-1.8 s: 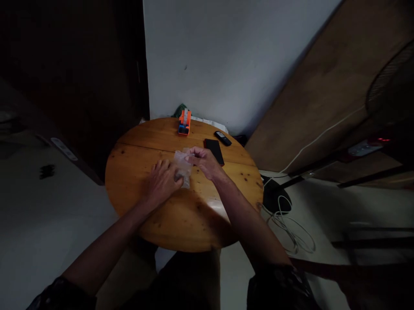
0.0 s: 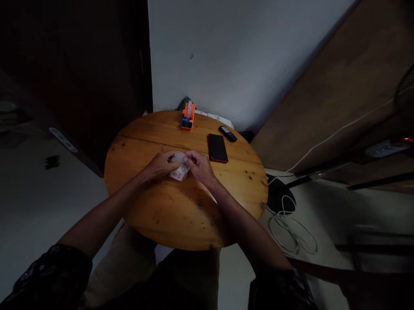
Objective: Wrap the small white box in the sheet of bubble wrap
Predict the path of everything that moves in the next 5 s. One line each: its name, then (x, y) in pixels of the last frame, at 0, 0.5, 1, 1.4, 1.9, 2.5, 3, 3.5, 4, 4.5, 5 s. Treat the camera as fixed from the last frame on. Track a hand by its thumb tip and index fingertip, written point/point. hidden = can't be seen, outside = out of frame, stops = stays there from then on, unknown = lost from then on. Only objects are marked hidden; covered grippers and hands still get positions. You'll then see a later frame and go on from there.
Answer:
left hand: (179, 163)/(178, 163) (181, 163)/(181, 157) (180, 168)/(178, 149) (180, 167)/(180, 148) (181, 164)/(177, 146) (182, 162)/(181, 153) (178, 161)/(181, 154) (178, 165)/(180, 152) (176, 161)/(178, 150) (173, 156)/(175, 149) (174, 165)/(181, 162)
right hand: (183, 160)/(183, 160) (180, 166)/(184, 148) (184, 159)/(184, 150) (180, 154)/(181, 152) (182, 156)/(180, 158) (183, 163)/(178, 163) (183, 169)/(177, 167) (186, 170)/(177, 170) (213, 146)/(209, 147) (218, 149)/(226, 146) (218, 149)/(225, 146)

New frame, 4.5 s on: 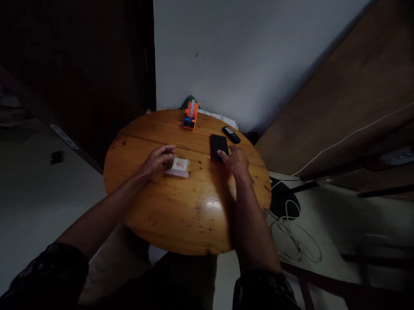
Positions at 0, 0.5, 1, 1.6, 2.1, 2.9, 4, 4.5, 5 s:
left hand: (173, 156)/(175, 149) (174, 166)/(181, 163) (172, 169)/(182, 164) (184, 165)/(190, 160) (216, 147)/(224, 150) (207, 147)/(217, 148) (211, 147)/(219, 148) stops
right hand: (220, 151)/(228, 147) (220, 151)/(227, 148) (205, 155)/(225, 145) (213, 157)/(226, 150) (224, 153)/(228, 149) (235, 153)/(230, 150) (237, 150)/(233, 152) stops

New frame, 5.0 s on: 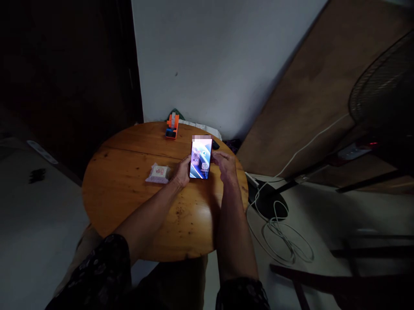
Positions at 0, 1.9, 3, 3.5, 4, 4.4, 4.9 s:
left hand: (192, 154)/(197, 155) (197, 162)/(194, 155) (196, 168)/(191, 153) (201, 171)/(197, 152) (190, 182)/(200, 174) (156, 175)/(150, 158) (160, 181)/(156, 161)

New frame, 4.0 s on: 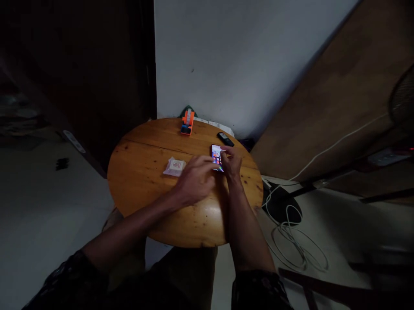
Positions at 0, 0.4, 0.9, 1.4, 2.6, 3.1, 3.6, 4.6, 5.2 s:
sheet of bubble wrap: (174, 168) (178, 168) (178, 169) (177, 168) (172, 178) (175, 171) (178, 167) (176, 165) (166, 178)
small white box: (176, 166) (177, 166) (177, 167) (178, 174) hidden hidden hidden hidden (209, 186)
left hand: (209, 177)/(219, 170) (172, 169)/(167, 153) (176, 175)/(172, 155) (178, 172)/(172, 155) (171, 162)/(174, 160) (159, 156)/(170, 152) (169, 168)/(165, 158) (167, 167)/(174, 157) unknown
right hand: (221, 151)/(218, 148) (183, 164)/(181, 156) (178, 160)/(178, 161) (183, 152)/(182, 156) (181, 157)/(185, 164) (187, 160)/(188, 164) (192, 160)/(192, 161) (198, 161)/(196, 155) (197, 160)/(195, 155)

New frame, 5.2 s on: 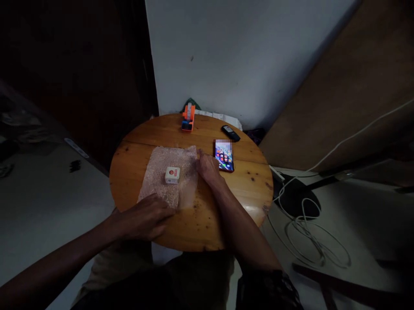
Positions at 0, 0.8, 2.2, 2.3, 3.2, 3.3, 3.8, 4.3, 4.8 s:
sheet of bubble wrap: (169, 178) (172, 180) (172, 178) (172, 178) (172, 178) (172, 180) (177, 172) stops
small white box: (172, 176) (172, 176) (172, 176) (172, 176) (172, 176) (212, 185) (215, 177) (221, 174) (221, 174)
smartphone in red case: (224, 156) (224, 156) (224, 155) (223, 154) (214, 137) stops
right hand: (200, 158)/(198, 153) (192, 162)/(189, 156) (231, 172)/(235, 160) (230, 169)/(232, 158) (209, 189)/(208, 168) (212, 191)/(210, 170) (204, 176)/(202, 162) (183, 169)/(188, 159) (194, 166)/(190, 154)

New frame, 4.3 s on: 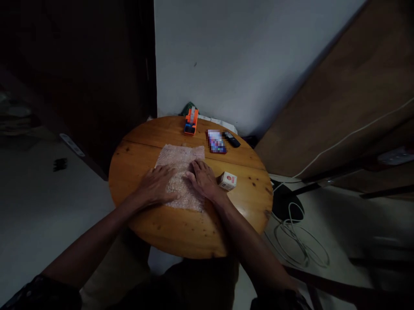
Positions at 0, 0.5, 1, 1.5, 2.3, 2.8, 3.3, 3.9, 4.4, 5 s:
sheet of bubble wrap: (181, 176) (180, 177) (179, 177) (179, 177) (179, 177) (180, 176) (180, 172) (180, 166) (183, 172) (183, 172)
small white box: (228, 181) (228, 181) (221, 174) (180, 175) (180, 174) (179, 175) (180, 174) (180, 174) (182, 180) (182, 181)
left hand: (176, 194)/(176, 171) (173, 188)/(171, 167) (161, 178)/(164, 170) (162, 179)/(164, 169) (159, 180)/(163, 170) (165, 196)/(172, 189) (166, 191)/(171, 187) (176, 170)/(174, 170) (180, 175)/(175, 174) (180, 174)/(174, 175)
right hand: (187, 174)/(190, 163) (200, 171)/(196, 158) (219, 178)/(220, 165) (182, 182)/(181, 162) (182, 180)/(180, 166) (181, 176)/(181, 164) (188, 168)/(184, 160) (187, 172)/(189, 174) (187, 177)/(193, 179) (186, 175)/(194, 178)

